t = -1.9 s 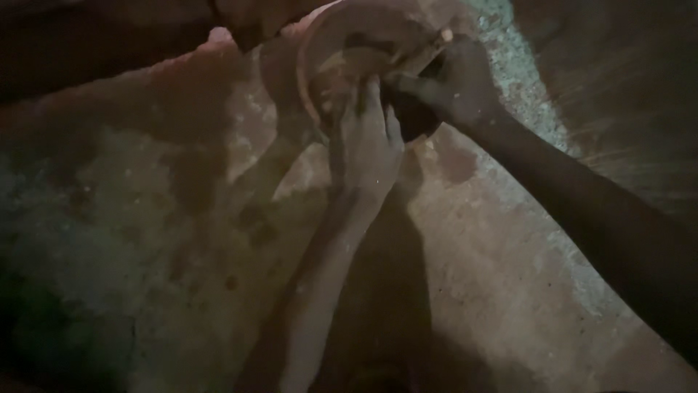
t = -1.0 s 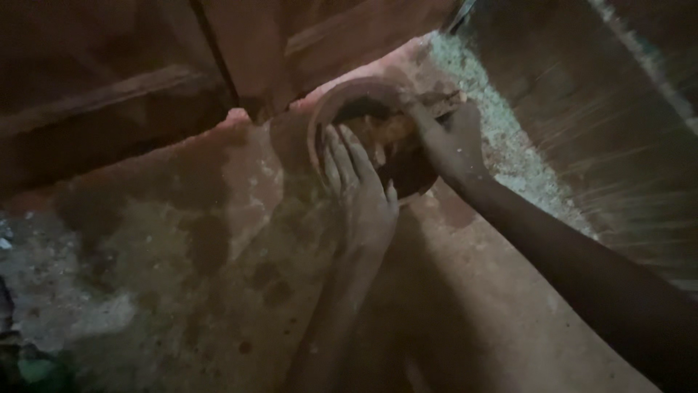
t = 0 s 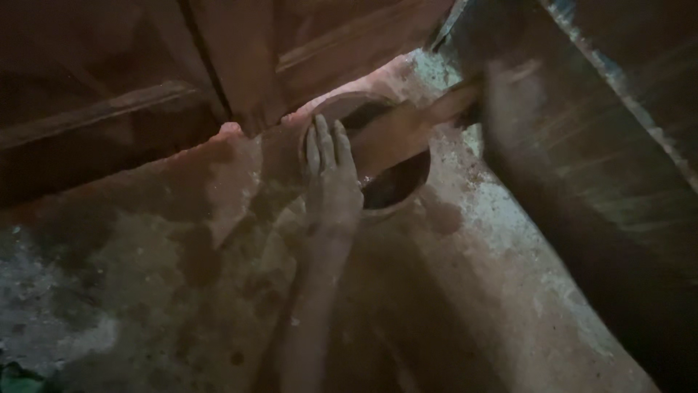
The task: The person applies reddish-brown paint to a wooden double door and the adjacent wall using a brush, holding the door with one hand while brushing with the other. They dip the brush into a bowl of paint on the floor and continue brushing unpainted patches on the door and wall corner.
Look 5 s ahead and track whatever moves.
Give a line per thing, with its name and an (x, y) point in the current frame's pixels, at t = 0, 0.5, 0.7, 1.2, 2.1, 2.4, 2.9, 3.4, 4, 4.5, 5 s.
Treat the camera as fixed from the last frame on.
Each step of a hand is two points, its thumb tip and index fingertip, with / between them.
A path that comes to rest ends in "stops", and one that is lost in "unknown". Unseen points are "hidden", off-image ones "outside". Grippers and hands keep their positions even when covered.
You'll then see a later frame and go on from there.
wide paintbrush: (412, 124) (426, 141) (418, 148) (398, 171) outside outside outside outside outside outside outside
left hand: (353, 170)/(335, 123) (337, 183)/(342, 140) (333, 190)/(337, 147) (327, 199)/(324, 162) (469, 16)/outside outside outside outside outside outside outside
right hand: (491, 65)/(474, 83) (493, 127)/(481, 125) (470, 156)/(462, 151) (452, 189)/(442, 184) outside outside outside outside outside outside outside

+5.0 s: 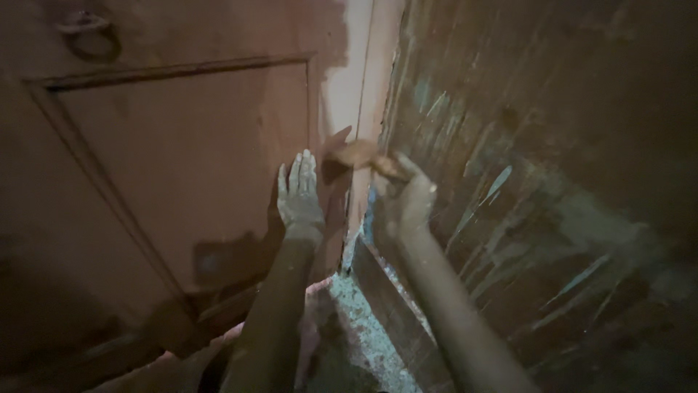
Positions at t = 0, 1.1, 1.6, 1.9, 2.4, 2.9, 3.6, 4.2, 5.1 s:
wide paintbrush: (371, 159) (371, 225) (385, 170) (359, 245) (380, 151) (361, 210) (364, 265) (362, 257) (384, 226)
left hand: (313, 196)/(310, 157) (311, 193)/(312, 154) (309, 198)/(312, 160) (303, 200)/(311, 161) (312, 200)/(313, 160) (310, 198)/(313, 159) (308, 203)/(306, 165) (303, 201)/(306, 158) (334, 217)/(307, 193)
right hand: (403, 163)/(394, 148) (398, 224)/(388, 225) (418, 187)/(412, 174) (382, 243)/(372, 244) (411, 168)/(410, 153) (384, 213)/(373, 206) (397, 277)/(387, 269) (398, 287)/(389, 281) (379, 272)/(387, 243)

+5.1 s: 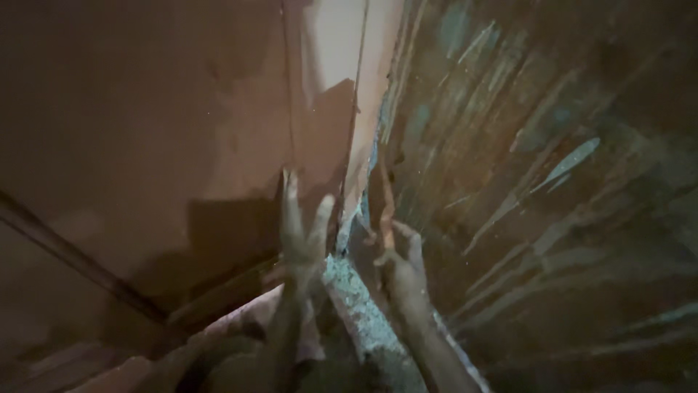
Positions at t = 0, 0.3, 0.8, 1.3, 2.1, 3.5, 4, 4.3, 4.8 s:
wide paintbrush: (387, 207) (358, 210) (352, 225) (343, 193) (345, 231) (353, 174) (346, 234) (348, 241) (353, 188)
left hand: (327, 199)/(291, 170) (308, 219)/(295, 196) (311, 232)/(287, 205) (318, 221)/(298, 189) (319, 215)/(294, 182) (313, 208)/(291, 174) (318, 214)/(296, 182) (316, 220)/(297, 190) (309, 217)/(291, 185)
right hand: (381, 263)/(390, 228) (354, 237)/(361, 209) (369, 269)/(371, 226) (351, 238)/(353, 196) (369, 271)/(368, 236) (363, 224)/(371, 186) (356, 266)/(357, 238) (359, 268)/(354, 245) (365, 232)/(368, 195)

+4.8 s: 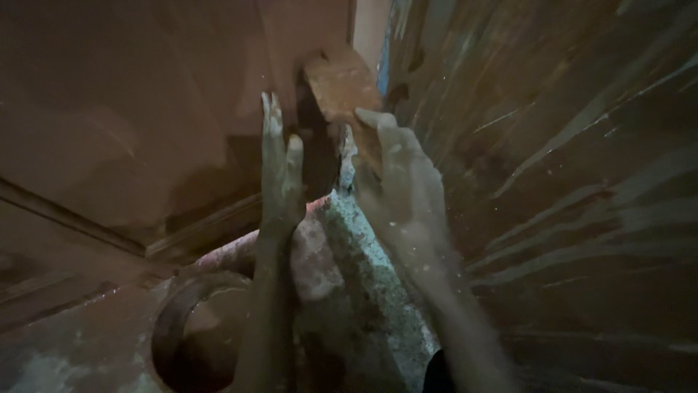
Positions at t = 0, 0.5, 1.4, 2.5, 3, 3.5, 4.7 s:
wide paintbrush: (349, 100) (330, 151) (354, 132) (350, 151) (347, 99) (337, 96) (335, 113)
left hand: (294, 141)/(274, 99) (279, 135)/(262, 89) (319, 135)/(299, 90) (303, 138)/(289, 83) (296, 144)/(281, 85) (292, 152)/(274, 96) (286, 155)/(272, 95)
right hand: (363, 162)/(369, 111) (348, 197)/(355, 164) (374, 196)/(381, 157) (370, 201)/(370, 156) (375, 176)/(369, 135) (354, 166)/(353, 112) (358, 192)/(359, 148)

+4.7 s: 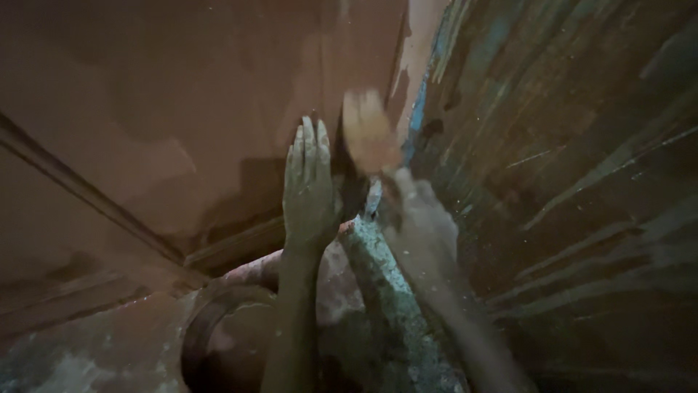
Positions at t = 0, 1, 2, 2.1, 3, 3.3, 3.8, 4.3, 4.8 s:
wide paintbrush: (373, 144) (413, 126) (424, 114) (428, 103) (427, 110) outside (426, 85) outside (407, 114)
left hand: (324, 179)/(318, 125) (379, 177)/(350, 129) (383, 173)/(367, 129) (379, 170)/(364, 126) outside (352, 6)/outside (360, 13)/outside (387, 11)/outside (342, 39)/outside
right hand: (389, 217)/(393, 176) (411, 185)/(430, 147) (422, 167)/(438, 139) (423, 162)/(443, 128) (437, 177)/(451, 119) (501, 37)/outside (444, 167)/(448, 110) outside (435, 174)/(429, 123)

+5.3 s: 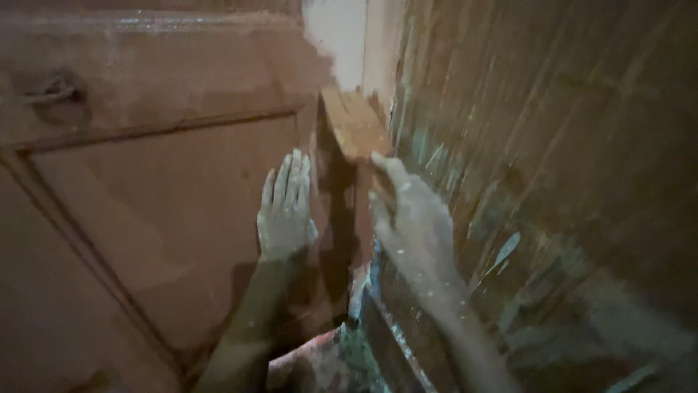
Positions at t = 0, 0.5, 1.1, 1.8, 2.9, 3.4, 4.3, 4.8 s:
wide paintbrush: (361, 136) (335, 200) (354, 209) (380, 161) outside (382, 107) (387, 174) outside
left hand: (303, 206)/(301, 158) (313, 209)/(302, 158) (314, 227)/(303, 165) (325, 214)/(311, 161) (318, 148)/(308, 92) (294, 148)/(283, 101) (349, 127)/(331, 69) outside
right hand: (373, 198)/(375, 155) (361, 231)/(351, 206) (380, 269)/(374, 225) (415, 217)/(402, 169) (407, 27)/outside (386, 141)/(367, 79) (386, 181)/(392, 169) outside

